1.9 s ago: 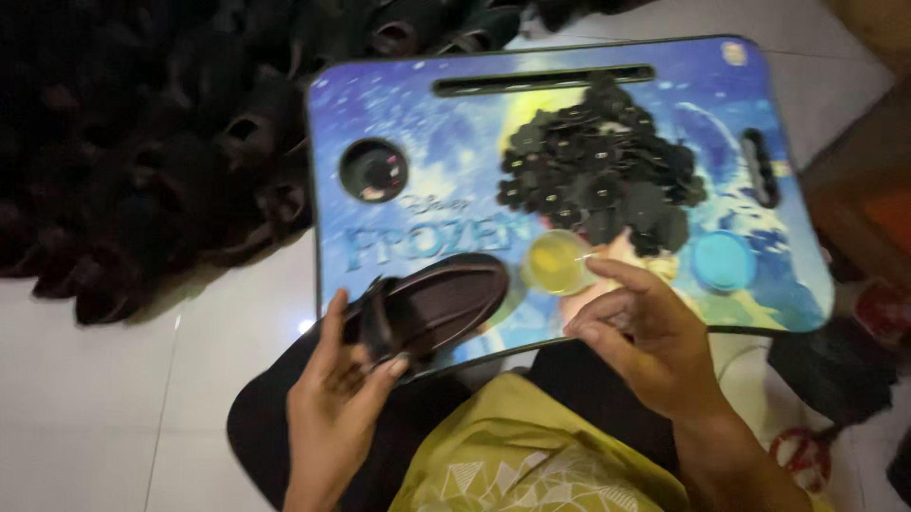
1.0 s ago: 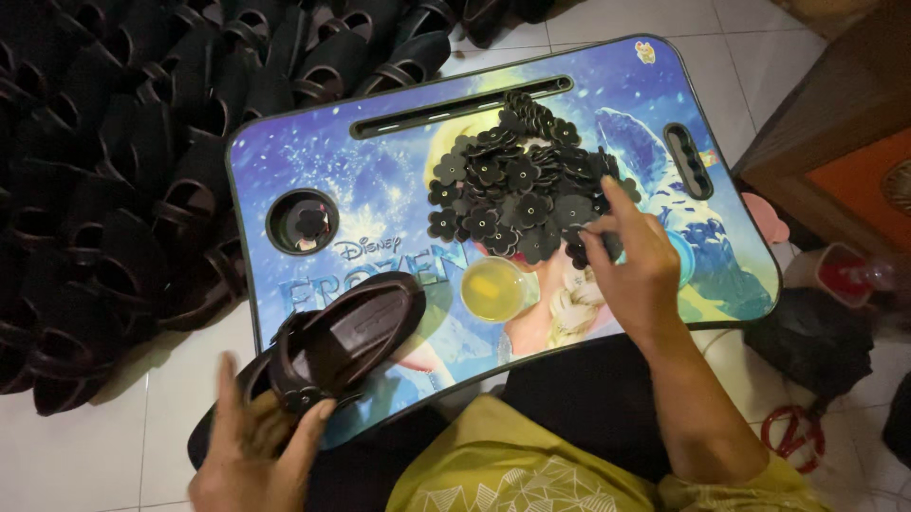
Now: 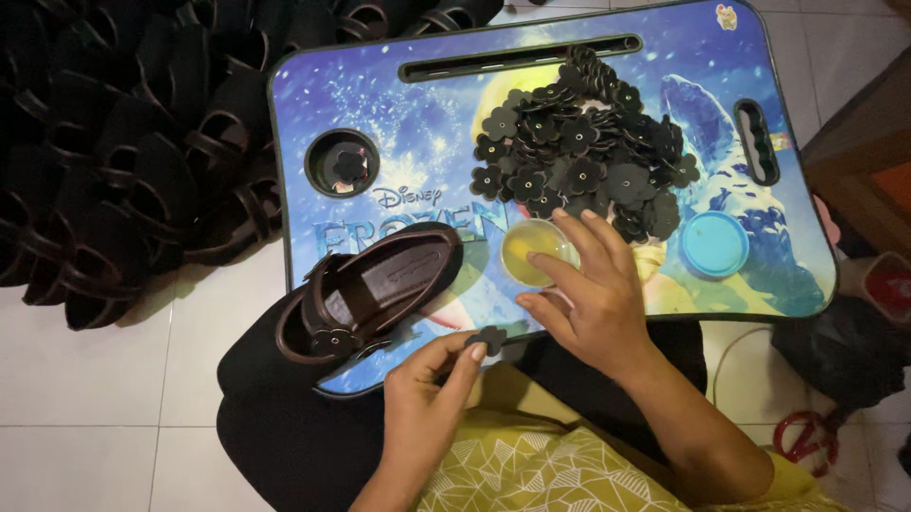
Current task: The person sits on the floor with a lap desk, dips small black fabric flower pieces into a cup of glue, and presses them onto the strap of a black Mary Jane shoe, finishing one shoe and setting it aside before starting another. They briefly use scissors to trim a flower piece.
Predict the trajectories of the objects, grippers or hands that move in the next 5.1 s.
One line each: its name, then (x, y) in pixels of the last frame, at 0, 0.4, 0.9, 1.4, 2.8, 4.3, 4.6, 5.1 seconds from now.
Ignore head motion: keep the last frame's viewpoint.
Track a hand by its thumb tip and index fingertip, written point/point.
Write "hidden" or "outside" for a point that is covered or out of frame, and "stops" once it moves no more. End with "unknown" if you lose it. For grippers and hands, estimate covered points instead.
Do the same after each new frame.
black Mary Jane shoe: (343, 313) (343, 313) (343, 313) (343, 313) (343, 313) (332, 305) (343, 300) (339, 331)
black fabric flower: (487, 341) (479, 337) (474, 333) (495, 337) (495, 349) (394, 335) (352, 305) (357, 340)
left hand: (480, 352)/(481, 341) (469, 346)/(473, 330) (468, 340)/(465, 311) (477, 350)/(458, 293) (469, 365)/(434, 296) (253, 345)/(243, 321) (265, 280)/(250, 244) (284, 339)/(261, 279)
right hand: (523, 299)/(535, 256) (527, 304)/(543, 264) (532, 320)/(550, 283) (567, 375)/(541, 355) (527, 368)/(497, 352) (430, 332)/(416, 252) (377, 299)/(354, 221) (369, 320)/(324, 234)

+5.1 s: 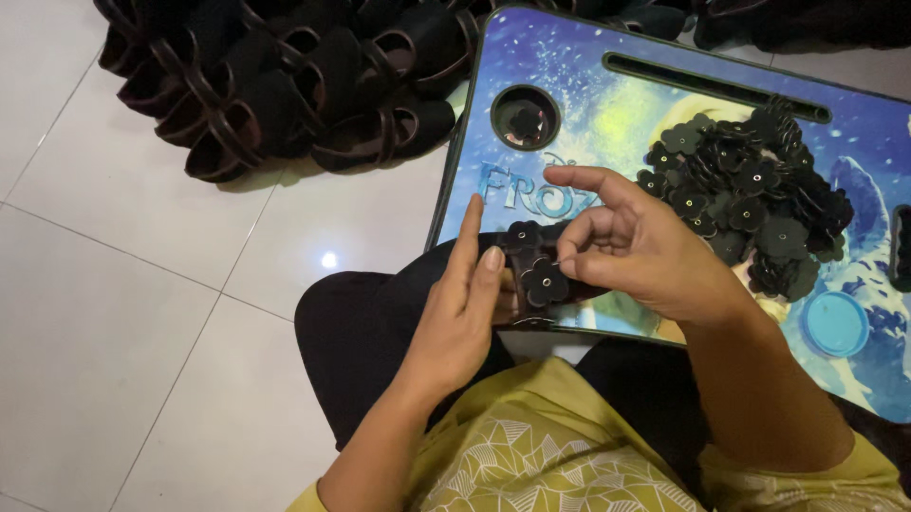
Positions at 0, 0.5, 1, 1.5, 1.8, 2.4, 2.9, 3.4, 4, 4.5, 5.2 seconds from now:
black Mary Jane shoe: (505, 270) (504, 277) (508, 280) (513, 283) (512, 283) (513, 282) (516, 286) (517, 288) (516, 289) (517, 288) (522, 274)
black fabric flower: (545, 282) (543, 298) (547, 300) (546, 308) (544, 310) (542, 308) (544, 315) (541, 324) (546, 321) (546, 324) (537, 289)
left hand: (497, 254)/(472, 196) (501, 280)/(455, 221) (504, 287)/(463, 227) (511, 288)/(466, 228) (511, 290)/(468, 229) (540, 310)/(464, 231) (548, 322)/(474, 234) (548, 327)/(485, 240) (545, 334)/(494, 239) (506, 298)/(498, 241) (534, 285)/(505, 223)
right hand: (574, 268)/(550, 179) (571, 285)/(544, 195) (577, 293)/(571, 208) (577, 310)/(590, 238) (576, 309)/(588, 235) (574, 310)/(588, 237) (571, 319)/(586, 243) (552, 319)/(567, 244) (567, 327)/(591, 240) (563, 329)/(587, 243) (558, 327)/(586, 232)

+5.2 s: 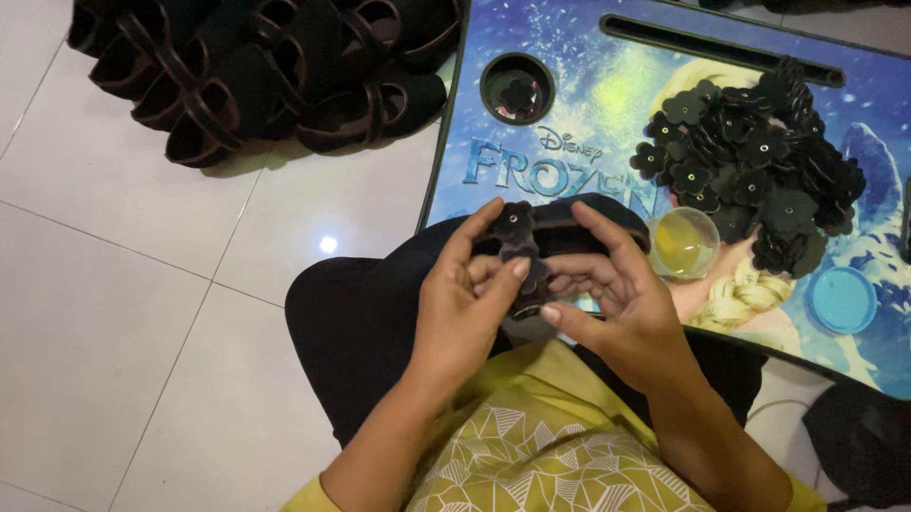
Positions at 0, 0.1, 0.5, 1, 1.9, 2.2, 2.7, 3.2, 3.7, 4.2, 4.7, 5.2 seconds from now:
black Mary Jane shoe: (512, 256) (508, 250) (507, 245) (510, 243) (523, 259) (522, 259) (521, 253) (525, 253) (525, 253) (522, 255) (520, 257) (259, 229)
black fabric flower: (527, 272) (522, 255) (521, 247) (520, 247) (511, 261) (512, 258) (505, 225) (508, 225) (509, 229) (508, 226) (507, 224) (226, 215)
left hand: (523, 268)/(492, 202) (519, 250)/(493, 192) (518, 241)/(487, 182) (524, 233)/(492, 174) (466, 200)/(411, 140) (506, 305)/(425, 251) (509, 265)/(433, 194) (477, 266)/(456, 180) (480, 269)/(447, 181) (509, 239)/(513, 196) (501, 265)/(417, 182) (238, 269)/(214, 230)
right hand: (549, 311)/(579, 210) (539, 312)/(574, 202) (516, 298)/(543, 190) (512, 313)/(539, 186) (571, 257)/(609, 171) (547, 238)/(544, 184) (550, 253)/(666, 154) (565, 249)/(643, 174) (565, 250)/(638, 175) (547, 230)/(570, 163) (597, 266)/(696, 221) (592, 274)/(678, 230)

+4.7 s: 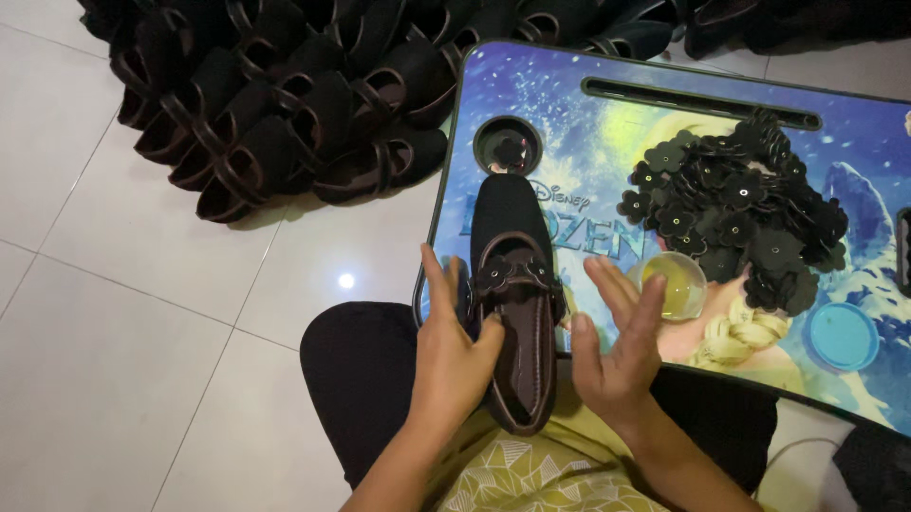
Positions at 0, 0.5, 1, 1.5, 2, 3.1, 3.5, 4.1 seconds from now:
black Mary Jane shoe: (514, 302) (273, 284) (148, 405) (259, 360) stops
black fabric flower: (494, 274) (243, 273) hidden hidden hidden hidden hidden hidden
black Mary Jane shoe: (252, 168) (252, 168) (252, 168) (252, 168) (237, 198) (514, 227) stops
black fabric flower: hidden hidden hidden hidden hidden (806, 254) (770, 351) (675, 362)
left hand: (491, 313)/(411, 240) (252, 322)/(233, 287) (120, 420)/(106, 417) (171, 236)/(86, 272) (237, 173)/(224, 177) (631, 305)/(616, 274) (751, 386)/(753, 348) (669, 364)/(682, 359)
right hand: (580, 313)/(659, 273) (578, 319)/(651, 278) (564, 315)/(618, 267) (550, 314)/(602, 271) (538, 326)/(564, 279) (810, 257)/outside (770, 373)/(873, 356) (766, 365)/(901, 332)

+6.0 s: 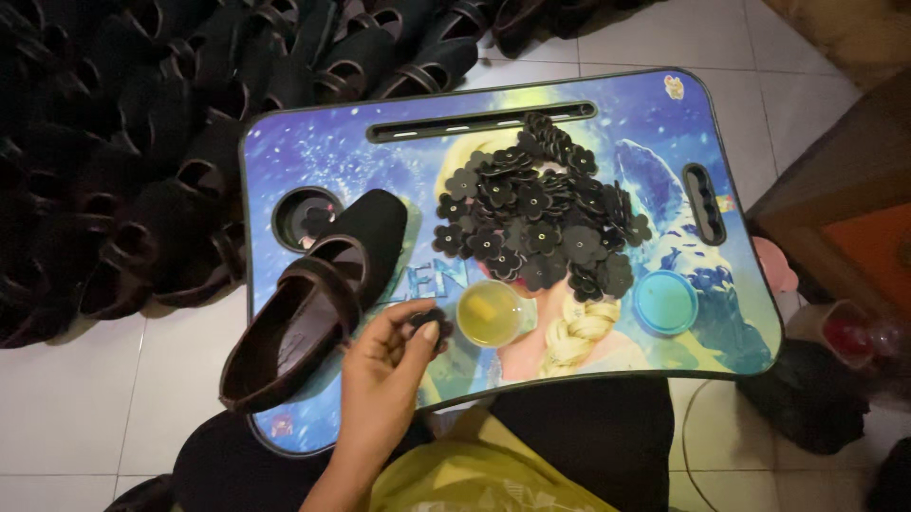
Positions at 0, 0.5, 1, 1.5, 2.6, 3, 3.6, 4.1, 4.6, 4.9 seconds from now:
black fabric flower: (428, 327) (474, 360) (506, 400) (527, 400) (520, 402) (520, 403) (482, 400) (392, 378) (423, 383) (425, 374)
red-handled scissors: hidden outside (582, 454) (583, 464) (578, 464) (581, 458) (754, 288) (701, 273) (691, 289) (691, 289)
left hand: (431, 329)/(433, 308) (475, 367)/(471, 327) (509, 408)/(500, 361) (528, 406)/(512, 343) (524, 407)/(506, 341) (524, 408)/(507, 343) (479, 406)/(482, 364) (393, 387)/(398, 369) (418, 393)/(419, 359) (417, 387)/(405, 340)
right hand: (882, 464)/outside (712, 482)/(715, 393) outside/(592, 407) outside/(580, 411) outside/(572, 396) outside/(569, 403) (724, 326)/(833, 262) (682, 314)/(718, 257) (472, 368)/(479, 321) (484, 385)/(494, 339)

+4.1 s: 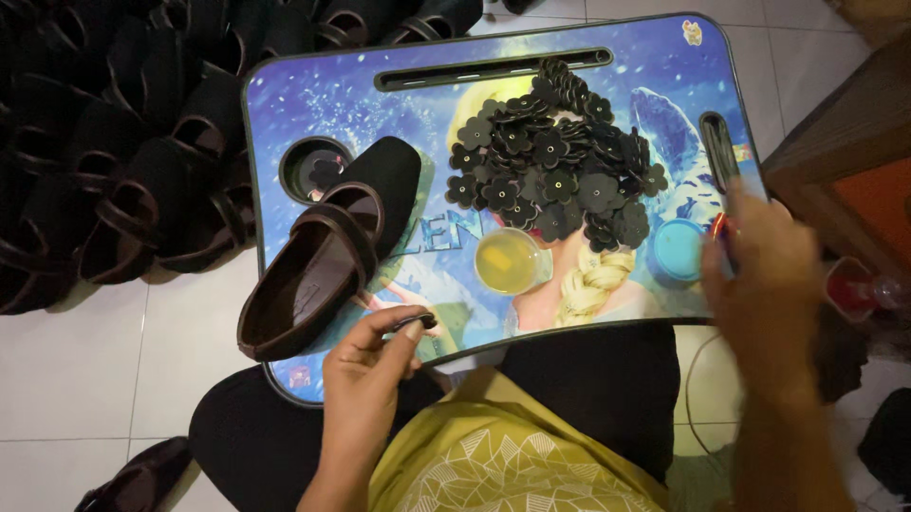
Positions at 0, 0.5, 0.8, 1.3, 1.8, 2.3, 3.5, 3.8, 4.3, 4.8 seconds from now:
black fabric flower: (413, 323) (445, 326) (447, 317) (463, 309) (481, 315) (470, 315) (461, 313) (481, 323) (482, 323) (475, 321)
left hand: (415, 330)/(418, 314) (441, 335)/(440, 303) (440, 328)/(425, 285) (447, 320)/(432, 271) (457, 332)/(428, 266) (448, 330)/(410, 267) (442, 327)/(415, 273) (456, 338)/(430, 276) (460, 337)/(425, 273) (449, 335)/(418, 276)
right hand: (702, 254)/(744, 192) (495, 309)/(503, 261) (508, 325)/(519, 278) (505, 329)/(520, 298) (506, 345)/(475, 318) (531, 317)/(505, 293) (511, 346)/(526, 314) (515, 346)/(486, 323) (510, 342)/(480, 320) (510, 351)/(476, 327)

